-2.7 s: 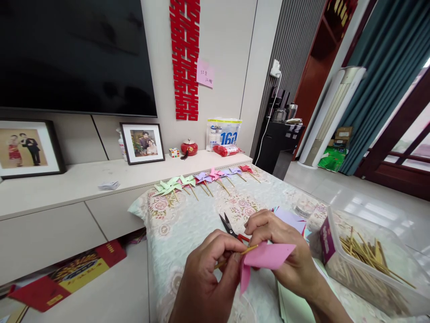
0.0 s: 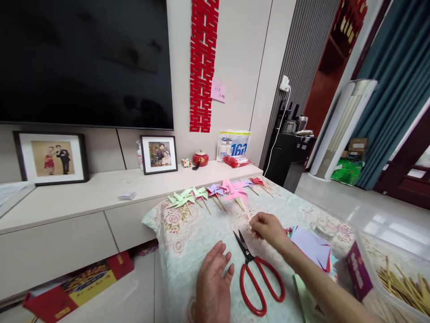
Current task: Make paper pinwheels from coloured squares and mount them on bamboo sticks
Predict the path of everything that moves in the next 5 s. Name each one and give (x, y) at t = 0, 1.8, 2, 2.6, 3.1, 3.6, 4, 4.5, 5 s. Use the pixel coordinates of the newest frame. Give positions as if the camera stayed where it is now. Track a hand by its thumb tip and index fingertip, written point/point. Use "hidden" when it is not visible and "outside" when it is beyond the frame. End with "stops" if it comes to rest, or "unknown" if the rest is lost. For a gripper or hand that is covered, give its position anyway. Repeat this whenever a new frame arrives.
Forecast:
pink paper pinwheel on a bamboo stick: (235, 192) (242, 185) stops
left hand: (224, 255)/(220, 243) (235, 249)/(231, 244) (244, 254)/(239, 246) (264, 265)/(259, 259) (268, 268)/(263, 263) stops
right hand: (250, 222)/(251, 228) (253, 195)/(251, 195) (248, 322)/(236, 317) (320, 252)/(313, 240) (326, 262)/(316, 245) (307, 258)/(298, 245) (300, 258)/(292, 244) (298, 259)/(293, 246) (305, 257)/(300, 243)

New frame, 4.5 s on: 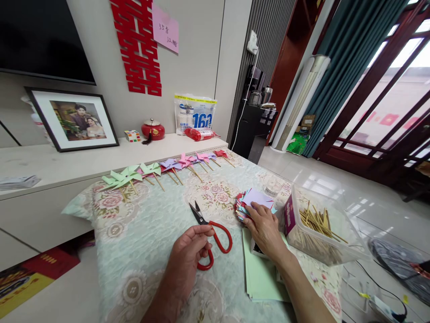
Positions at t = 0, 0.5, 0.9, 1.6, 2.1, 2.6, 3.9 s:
lavender paper square: (258, 198) (261, 198) (263, 190) (204, 316) outside (200, 314) (199, 319)
left hand: (211, 235)/(210, 230) (211, 234)/(210, 230) (211, 235)/(211, 231) outside/(200, 289) outside outside (185, 321)/outside
right hand: (246, 218)/(243, 208) (251, 215)/(249, 205) (258, 212)/(259, 192) outside (241, 298)/(229, 289) (239, 317)/(214, 304) (219, 306)/(210, 283)

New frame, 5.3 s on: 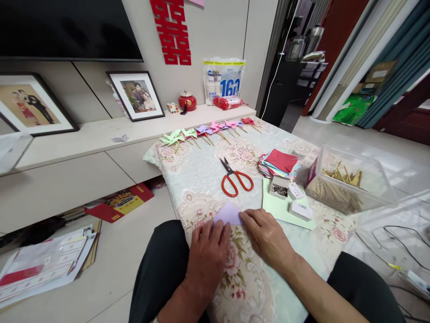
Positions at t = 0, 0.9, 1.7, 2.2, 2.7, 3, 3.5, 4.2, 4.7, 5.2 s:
lavender paper square: (228, 215) (229, 222) (238, 234) (234, 231) (233, 230) (233, 229) (232, 229) (231, 228) stops
left hand: (222, 237)/(230, 225) (231, 241)/(237, 229) (241, 257)/(251, 249) (226, 240)/(231, 239) (222, 226)/(226, 227) (221, 239)/(222, 226) (236, 264)/(240, 242) (236, 265)/(239, 242) stops
right hand: (248, 225)/(239, 215) (247, 220)/(241, 211) (251, 215)/(242, 212) (246, 218)/(237, 218) (243, 225)/(237, 215) (243, 224)/(236, 216) (241, 225)/(236, 217) (242, 227)/(235, 220) (244, 227)/(236, 223) (242, 245)/(235, 239)

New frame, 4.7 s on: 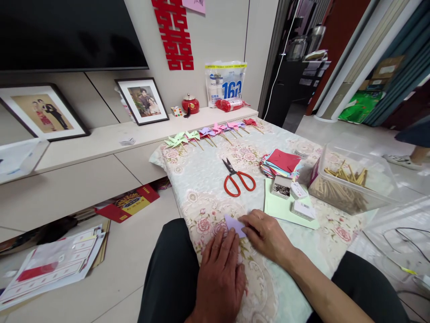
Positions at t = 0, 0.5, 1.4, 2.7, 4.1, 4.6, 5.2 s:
lavender paper square: (234, 226) (233, 223) (236, 226) (239, 227) (246, 236) (249, 246) (253, 251)
left hand: (240, 262)/(241, 238) (237, 261)/(241, 237) (234, 262)/(240, 239) (234, 237)/(234, 242) (240, 241)/(237, 245) (246, 238)/(238, 235) (248, 240)/(242, 237)
right hand: (246, 226)/(238, 222) (245, 243)/(237, 237) (255, 248)/(241, 240) (260, 225)/(253, 224) (260, 239)/(258, 238) (267, 235)/(256, 241) (269, 247)/(256, 246)

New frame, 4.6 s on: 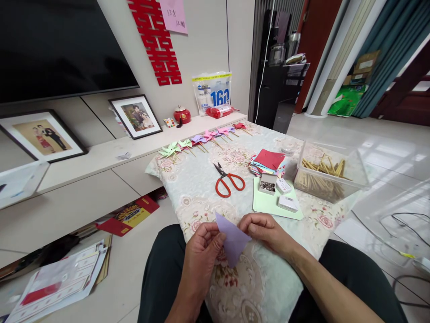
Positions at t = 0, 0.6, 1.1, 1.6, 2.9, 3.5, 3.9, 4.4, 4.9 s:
lavender paper square: (232, 239) (236, 243) (230, 240) (233, 239) (231, 227) (237, 238) (238, 231) (240, 223) (227, 215)
left hand: (229, 231)/(224, 230) (231, 233)/(229, 232) (225, 227)/(222, 224) (227, 229)/(223, 226) (232, 233)/(223, 216) (227, 234)/(216, 209) (228, 235)/(211, 209) (243, 244)/(240, 220) (231, 219)/(236, 223)
right hand: (247, 227)/(240, 234) (248, 237)/(240, 239) (248, 241)/(239, 236) (242, 249)/(238, 238) (241, 229)/(239, 225) (245, 218)/(242, 202) (247, 214)/(245, 199) (250, 212)/(250, 196) (261, 213)/(255, 201)

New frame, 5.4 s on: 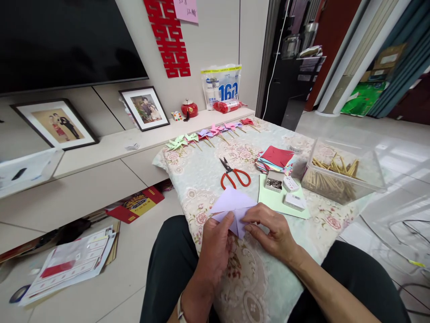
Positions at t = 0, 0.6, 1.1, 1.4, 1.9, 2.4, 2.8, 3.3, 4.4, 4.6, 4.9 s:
lavender paper square: (233, 209) (234, 209) (235, 200) (238, 200) (242, 201) (240, 203) (239, 206) (238, 207) (246, 218) stops
left hand: (239, 210)/(241, 214) (244, 211)/(241, 210) (244, 204)/(242, 203) (248, 205)/(244, 205) (246, 207)/(245, 205) (246, 211)/(244, 212) (245, 213)/(243, 214) (247, 213)/(243, 209) (246, 218)/(243, 208) (247, 219)/(243, 209) (250, 216)/(245, 205)
right hand: (248, 224)/(241, 223) (248, 223)/(239, 222) (251, 217)/(244, 216) (253, 216)/(244, 216) (251, 220)/(245, 223) (248, 216)/(249, 222) (246, 216)/(251, 222) (246, 216)/(252, 223) (251, 216)/(250, 190) (249, 219)/(251, 188) (249, 215)/(254, 188)

